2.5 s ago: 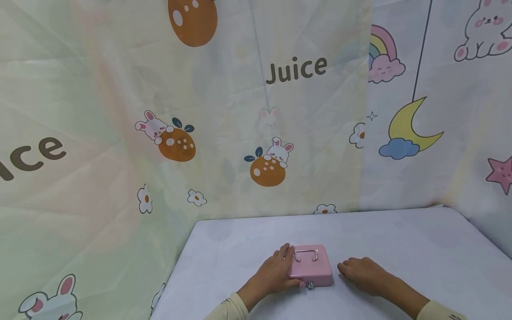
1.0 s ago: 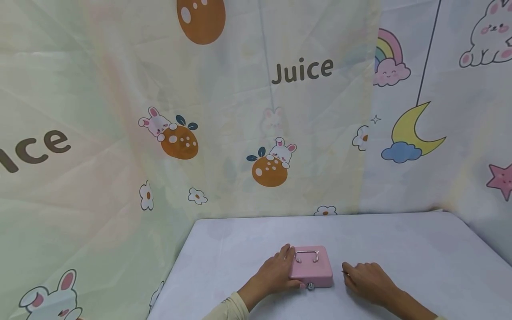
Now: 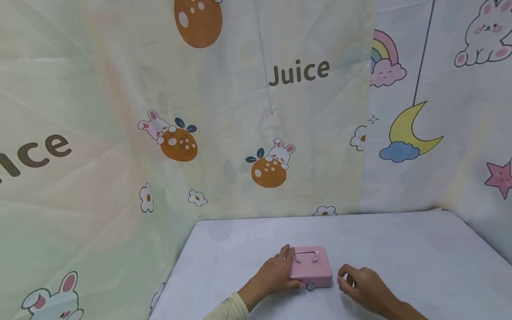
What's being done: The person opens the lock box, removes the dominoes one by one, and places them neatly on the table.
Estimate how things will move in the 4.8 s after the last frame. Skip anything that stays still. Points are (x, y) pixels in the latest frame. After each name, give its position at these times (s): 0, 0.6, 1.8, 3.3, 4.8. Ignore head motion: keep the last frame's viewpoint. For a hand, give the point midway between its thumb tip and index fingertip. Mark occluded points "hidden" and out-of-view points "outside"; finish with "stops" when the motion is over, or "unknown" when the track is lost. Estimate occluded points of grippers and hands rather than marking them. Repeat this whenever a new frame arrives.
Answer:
small silver keys on a ring: (346, 280) (347, 285) (322, 296) (313, 289) (313, 292)
right hand: (340, 283) (340, 291) (330, 305) (318, 302) (315, 305)

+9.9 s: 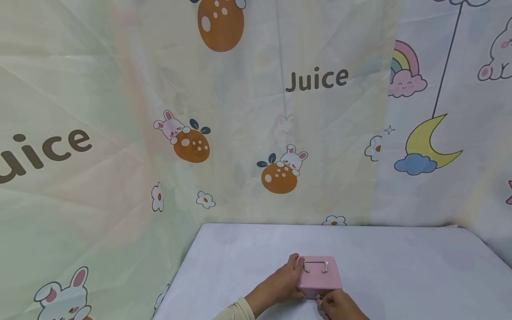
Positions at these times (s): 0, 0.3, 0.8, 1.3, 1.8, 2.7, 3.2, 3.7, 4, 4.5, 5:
right hand: (324, 313) (323, 313) (320, 312) (320, 311) (318, 310) (321, 308) (331, 310) (344, 308) (346, 300) (341, 289) (334, 283)

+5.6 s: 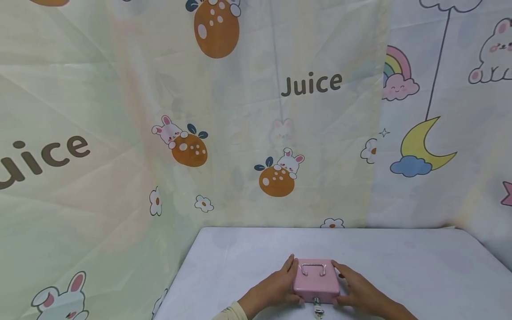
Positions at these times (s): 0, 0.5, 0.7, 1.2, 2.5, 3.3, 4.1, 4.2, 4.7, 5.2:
left hand: (304, 282) (305, 281) (305, 280) (304, 279) (304, 270) (302, 263) (301, 255) (301, 254) (299, 249) (298, 247)
right hand: (334, 284) (334, 284) (334, 283) (334, 282) (334, 273) (332, 265) (331, 254) (331, 253) stops

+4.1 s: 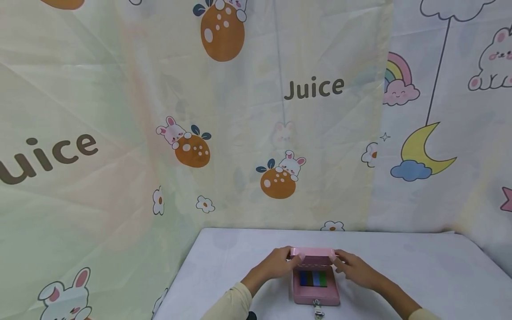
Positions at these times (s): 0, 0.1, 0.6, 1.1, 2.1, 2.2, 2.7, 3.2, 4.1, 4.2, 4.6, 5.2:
left hand: (302, 256) (302, 256) (300, 250) (299, 248) (297, 246) (297, 247) (295, 256) (297, 268) (312, 283) (312, 284) (309, 286) (307, 287)
right hand: (332, 256) (332, 255) (330, 251) (330, 251) (332, 251) (333, 252) (336, 263) (330, 272) (310, 282) (309, 283) (307, 285) (304, 285)

